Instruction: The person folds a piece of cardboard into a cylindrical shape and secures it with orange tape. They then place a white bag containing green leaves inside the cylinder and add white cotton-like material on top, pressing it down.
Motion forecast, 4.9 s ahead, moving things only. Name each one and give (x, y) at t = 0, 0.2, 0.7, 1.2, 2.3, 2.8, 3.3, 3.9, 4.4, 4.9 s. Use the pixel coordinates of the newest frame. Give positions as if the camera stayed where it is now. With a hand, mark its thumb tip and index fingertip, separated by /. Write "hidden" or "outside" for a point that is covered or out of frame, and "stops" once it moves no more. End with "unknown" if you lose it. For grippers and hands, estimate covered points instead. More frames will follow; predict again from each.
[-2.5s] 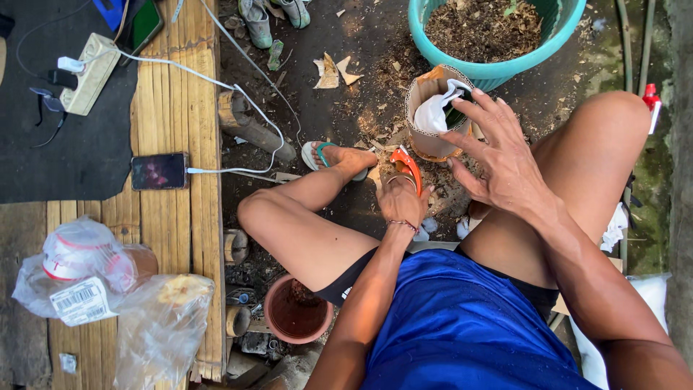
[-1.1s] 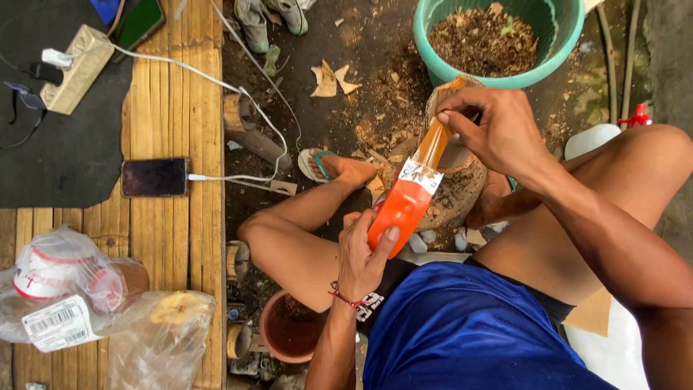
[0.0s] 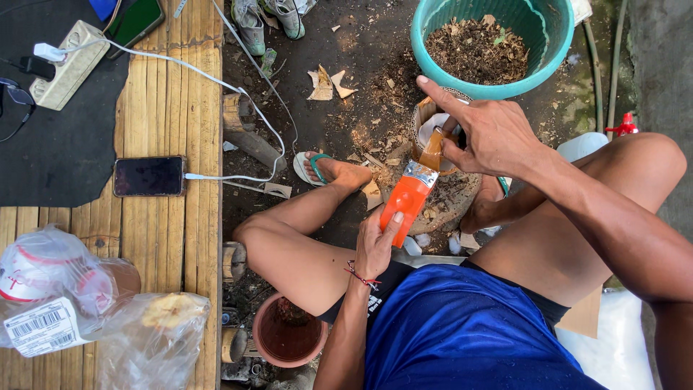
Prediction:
cardboard cylinder with wrapped plant: (442, 132) (443, 135) (443, 130) (447, 126) (462, 108) (461, 110) (461, 109) (459, 114) (457, 124) (458, 125)
orange tape dispenser: (407, 202) (413, 203) (415, 198) (421, 192) (444, 208) (440, 215) stops
left hand: (400, 212)/(402, 210) (406, 214)/(404, 215) (408, 208)/(407, 209) (414, 203)/(414, 199) (454, 212)/(432, 201) (436, 156)/(431, 153) (420, 178)/(415, 181) (425, 176)/(420, 173) (432, 168)/(430, 168) (431, 175)/(430, 167)
right hand: (451, 146)/(425, 75) (444, 155)/(430, 102) (460, 177)/(439, 154) (431, 156)/(450, 153) (452, 128)/(462, 121) (448, 130)/(462, 127) (449, 128)/(463, 125) (442, 135)/(457, 129) (440, 146)/(451, 135) (442, 148)/(453, 140)

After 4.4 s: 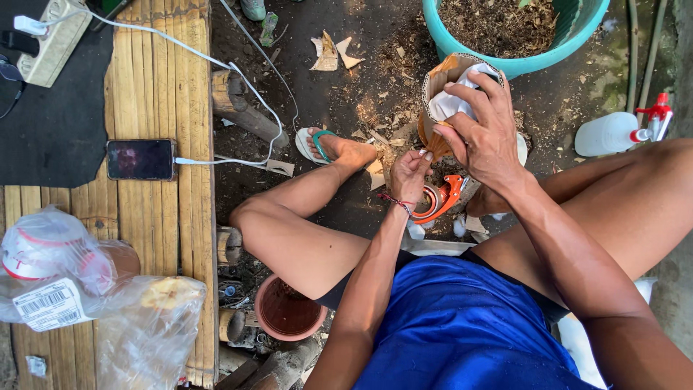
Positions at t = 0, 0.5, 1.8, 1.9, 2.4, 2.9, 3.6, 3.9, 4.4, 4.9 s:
cardboard cylinder with wrapped plant: (457, 106) (458, 108) (465, 105) (462, 107) (446, 105) (468, 88) (457, 89) (443, 110) (496, 120) (473, 115)
left hand: (433, 151)/(431, 151) (432, 158)/(431, 150) (434, 144)/(437, 132) (415, 149)/(420, 136) (420, 132)/(418, 113) (430, 126)/(430, 104) (414, 137)/(439, 123) (411, 135)/(436, 123) (429, 136)/(424, 133) (461, 229)/(444, 201)
right hand: (436, 132)/(449, 120) (438, 135)/(451, 125) (448, 135)/(455, 123) (448, 141)/(455, 130) (434, 157)/(492, 84) (448, 144)/(489, 85) (448, 182)/(505, 116) (459, 197)/(488, 117) (463, 167)/(529, 105) (445, 162)/(510, 106)

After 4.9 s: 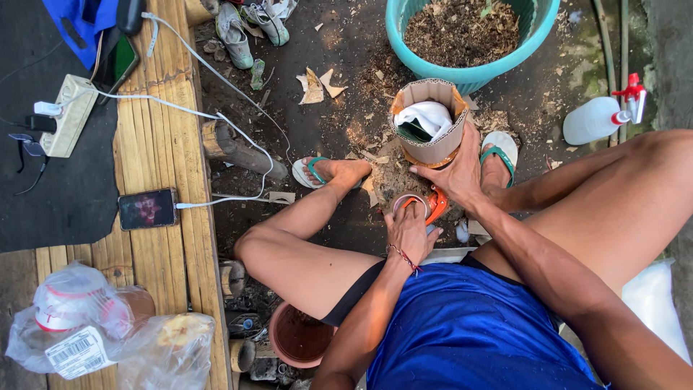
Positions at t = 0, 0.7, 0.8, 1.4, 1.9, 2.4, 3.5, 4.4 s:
cardboard cylinder with wrapped plant: (429, 125) (425, 109) (427, 107) (427, 113) (427, 112) (430, 108) (439, 95) (436, 93)
orange tape dispenser: (422, 207) (414, 196) (414, 196) (414, 196) (420, 196) (413, 195) (400, 154) (394, 167)
left hand: (442, 231)/(422, 207) (398, 132)/(403, 116) (400, 123)/(402, 111) (415, 107)/(413, 100) (443, 211)/(422, 193) (414, 218)/(406, 205) (384, 174)/(388, 168) (379, 186)/(379, 176)
right hand: (412, 170)/(460, 112) (428, 156)/(428, 132) (426, 157)/(425, 129) (407, 158)/(418, 131) (409, 149)/(415, 123) (435, 132)/(425, 124) (449, 126)/(428, 105) (424, 117)/(419, 98)

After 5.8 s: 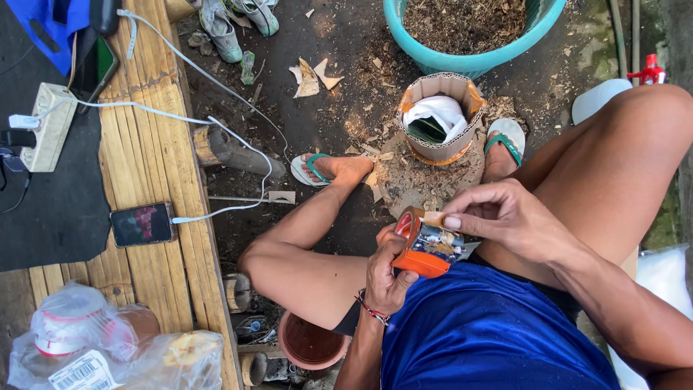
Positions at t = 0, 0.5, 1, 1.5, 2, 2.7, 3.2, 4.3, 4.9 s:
cardboard cylinder with wrapped plant: (441, 119) (441, 119) (441, 119) (435, 121) (442, 110) (455, 84) (438, 83) (432, 90) (426, 82)
orange tape dispenser: (427, 244) (416, 240) (420, 211) (404, 198) (425, 179) (426, 122) (412, 111) (405, 109) (398, 92)
left hand: (416, 275)/(412, 252) (408, 273)/(401, 237) (425, 227)/(417, 222) (418, 210)/(413, 205) (427, 179)/(423, 172) (429, 131)/(424, 127) (421, 126)/(418, 123) (412, 122)/(409, 121) (410, 113)/(405, 113)
right hand: (448, 220)/(436, 219) (443, 263)/(438, 249) (440, 231)/(428, 212) (420, 151)/(430, 132) (439, 120)/(438, 114) (458, 109)/(444, 83) (456, 109)/(417, 89) (435, 100)/(432, 98) (442, 93)/(414, 91)

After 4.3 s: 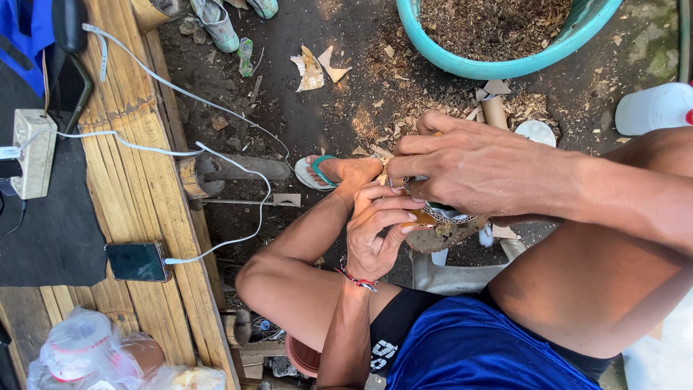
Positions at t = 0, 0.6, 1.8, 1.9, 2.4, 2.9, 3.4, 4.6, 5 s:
cardboard cylinder with wrapped plant: (442, 188) (435, 171) (435, 165) (439, 171) (466, 199) (482, 214) (480, 215) (480, 213) (471, 214)
orange tape dispenser: (407, 204) (400, 178) (398, 183) (398, 188) (438, 252) (458, 276) (459, 272) (460, 276) (451, 283)
left hand: (416, 224)/(412, 218) (413, 209)/(408, 203) (409, 215)/(406, 209) (410, 219)/(406, 213) (443, 262)/(439, 250) (455, 259)/(450, 249) (460, 239)/(454, 227) (463, 254)/(468, 242) (463, 256)/(459, 246)
right hand: (445, 205)/(441, 197) (455, 192)/(420, 180) (462, 229)/(460, 207) (460, 243)/(459, 214) (479, 258)/(462, 228) (488, 266)/(475, 245) (486, 266)/(479, 243) (479, 266)/(480, 232) (477, 264)/(474, 236)

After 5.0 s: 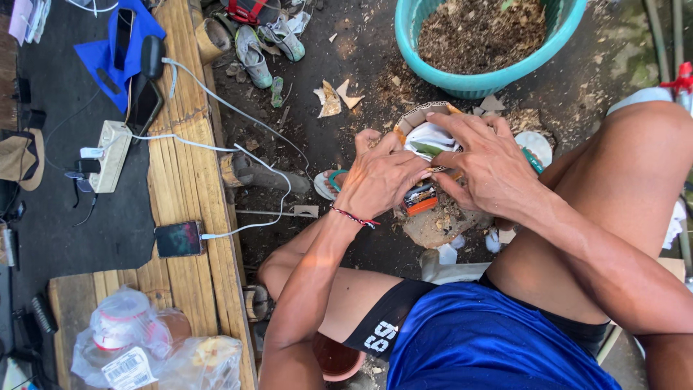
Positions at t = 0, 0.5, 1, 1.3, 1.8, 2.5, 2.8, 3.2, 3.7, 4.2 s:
cardboard cylinder with wrapped plant: (429, 141) (418, 141) (410, 150) (409, 153) (430, 146) (437, 140) (440, 131) (448, 105) (456, 163) (487, 171)
orange tape dispenser: (419, 197) (413, 188) (422, 215) (430, 223) (432, 213) (432, 207) (437, 213) (420, 201) (411, 225) (411, 225)
left hand: (427, 176)/(424, 170) (430, 213)/(405, 203) (408, 228)/(414, 217) (416, 228)/(418, 231) (419, 216)/(416, 225) (422, 204)/(419, 227) (421, 192)/(421, 216) (436, 219)/(422, 217) (461, 244)/(419, 180) (477, 255)/(465, 202)
right hand: (438, 180)/(434, 160) (404, 187)/(429, 161) (395, 183)/(425, 168) (393, 179)/(418, 139) (406, 195)/(440, 136) (418, 189)/(450, 128) (425, 178)/(455, 122) (437, 179)/(461, 106) (456, 253)/(498, 154) (498, 258)/(524, 201)

